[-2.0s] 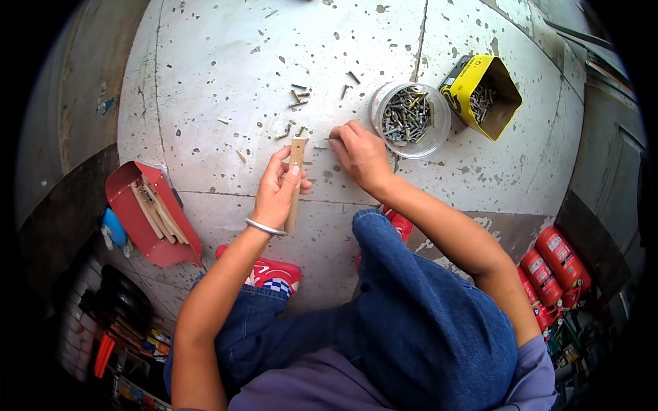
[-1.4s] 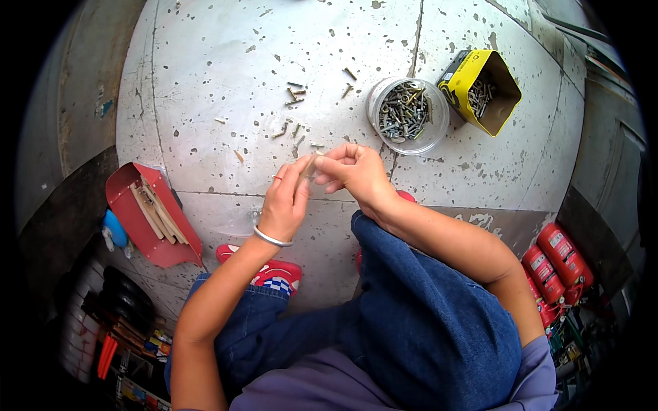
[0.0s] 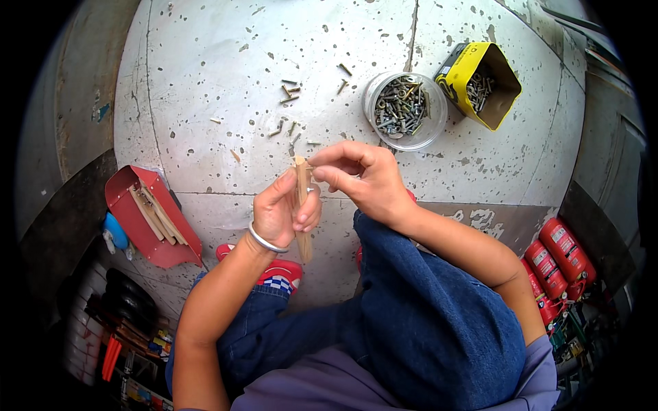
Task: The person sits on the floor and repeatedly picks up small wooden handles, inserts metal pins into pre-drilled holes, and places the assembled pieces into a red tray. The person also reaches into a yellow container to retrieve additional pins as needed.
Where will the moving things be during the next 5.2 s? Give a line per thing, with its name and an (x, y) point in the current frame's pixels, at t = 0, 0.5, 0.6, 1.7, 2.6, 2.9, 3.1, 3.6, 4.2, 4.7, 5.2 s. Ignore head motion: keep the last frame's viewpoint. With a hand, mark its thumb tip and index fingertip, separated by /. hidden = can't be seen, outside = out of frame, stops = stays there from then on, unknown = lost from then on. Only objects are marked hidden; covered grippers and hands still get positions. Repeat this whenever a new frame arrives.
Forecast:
wooden handle with drilled holes: (303, 210) (305, 207) (306, 207) (311, 206) (313, 205) (315, 205) (315, 205) (316, 206) (317, 207) (317, 208) (228, 227)
small metal pin: (309, 165) (311, 165) (311, 163) (297, 159) hidden hidden hidden hidden hidden hidden hidden
right hand: (320, 172)/(316, 163) (321, 170)/(316, 162) (323, 168)/(319, 159) (326, 159)/(326, 153) (326, 168)/(326, 172) (326, 166)/(331, 170) (328, 168)/(329, 164) (334, 169)/(334, 165) (335, 166)/(334, 161) (336, 170)/(335, 159) (331, 183)/(327, 170)

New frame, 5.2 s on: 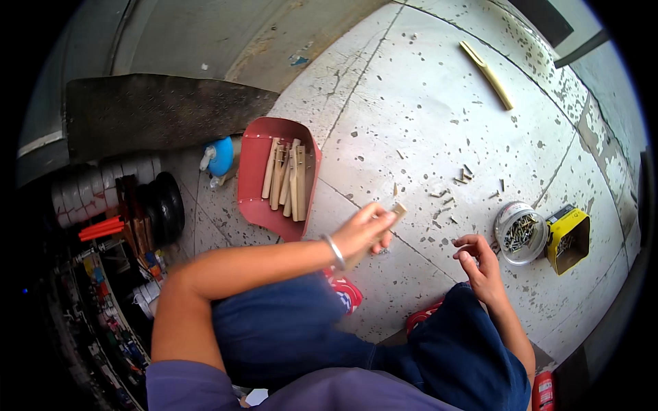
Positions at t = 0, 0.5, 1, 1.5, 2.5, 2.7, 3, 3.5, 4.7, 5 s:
wooden handle with drilled holes: (370, 238) (269, 167) stops
pale slotted wooden handle: (487, 75) (487, 75) (481, 84) (409, 209) (387, 198) (393, 202) (387, 204) (384, 207) (379, 205) (368, 215)
small metal pin: hidden hidden hidden hidden (455, 218) (456, 214) (468, 200) hidden (467, 202) (467, 202)
small metal pin: (435, 195) (435, 195) (435, 195) (435, 195) (435, 195) (435, 195) (435, 195) (432, 194) (401, 189) (399, 187)
left hand: (389, 214)/(386, 220) (277, 162)/(275, 154) (344, 168)/(348, 157) (414, 185)/(428, 157) (401, 177)/(412, 175) (409, 183)/(419, 179) (402, 186)/(412, 183) (398, 189)/(407, 182) (397, 205)/(401, 198) (394, 199)/(397, 200)
right hand: (461, 256)/(462, 245) (494, 235)/(502, 223) (479, 118)/(484, 116) (405, 252)/(394, 249) (457, 224)/(460, 220) (453, 221)/(456, 218) (462, 208)/(466, 203) (433, 200)/(436, 193) (401, 209)/(407, 208) (434, 206)/(441, 205)

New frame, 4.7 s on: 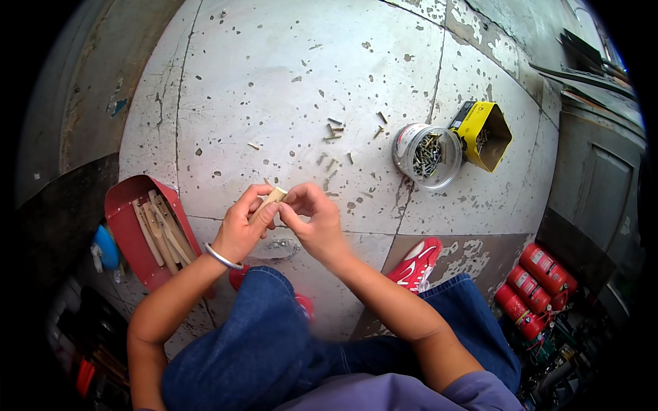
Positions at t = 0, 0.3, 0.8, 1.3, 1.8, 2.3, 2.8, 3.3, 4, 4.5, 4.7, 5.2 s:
pale slotted wooden handle: (258, 214) (255, 229) (250, 238) (260, 225) (255, 220) (275, 213) (273, 216) (266, 219) (260, 227) (251, 214) (225, 217) (224, 220)
clear plastic bag of nuts: (278, 246) (278, 246) (278, 246) (278, 246) (278, 246) (278, 246) (278, 246) (278, 246) (278, 246) (278, 246) (278, 246) (273, 230)
small metal pin: (331, 164) (322, 165) (308, 167) (292, 192) (276, 195) (287, 186) (272, 205) hidden hidden hidden hidden hidden
small metal pin: (337, 129) (337, 129) (337, 129) (337, 129) (337, 129) (337, 129) (337, 129) (340, 129) (275, 189) hidden hidden hidden
left hand: (274, 204)/(277, 192) (269, 199)/(274, 196) (252, 188)/(282, 188) (268, 192)/(278, 182) (268, 194)/(275, 183) (275, 197)/(282, 175) (280, 201)/(285, 179) (275, 193)/(288, 183) (269, 205)/(272, 174) (265, 200)/(273, 186) (227, 172)/(242, 171) (223, 172)/(240, 172)
right hand: (282, 205)/(287, 199) (317, 180)/(323, 175) (310, 172)/(316, 165) (298, 192)/(300, 186) (283, 199)/(288, 193) (295, 189)/(301, 179) (286, 201)/(293, 194) (347, 130)/(350, 127) (283, 194)/(289, 188) (273, 192)/(285, 187) (274, 240)/(272, 216) (282, 209)/(282, 219)

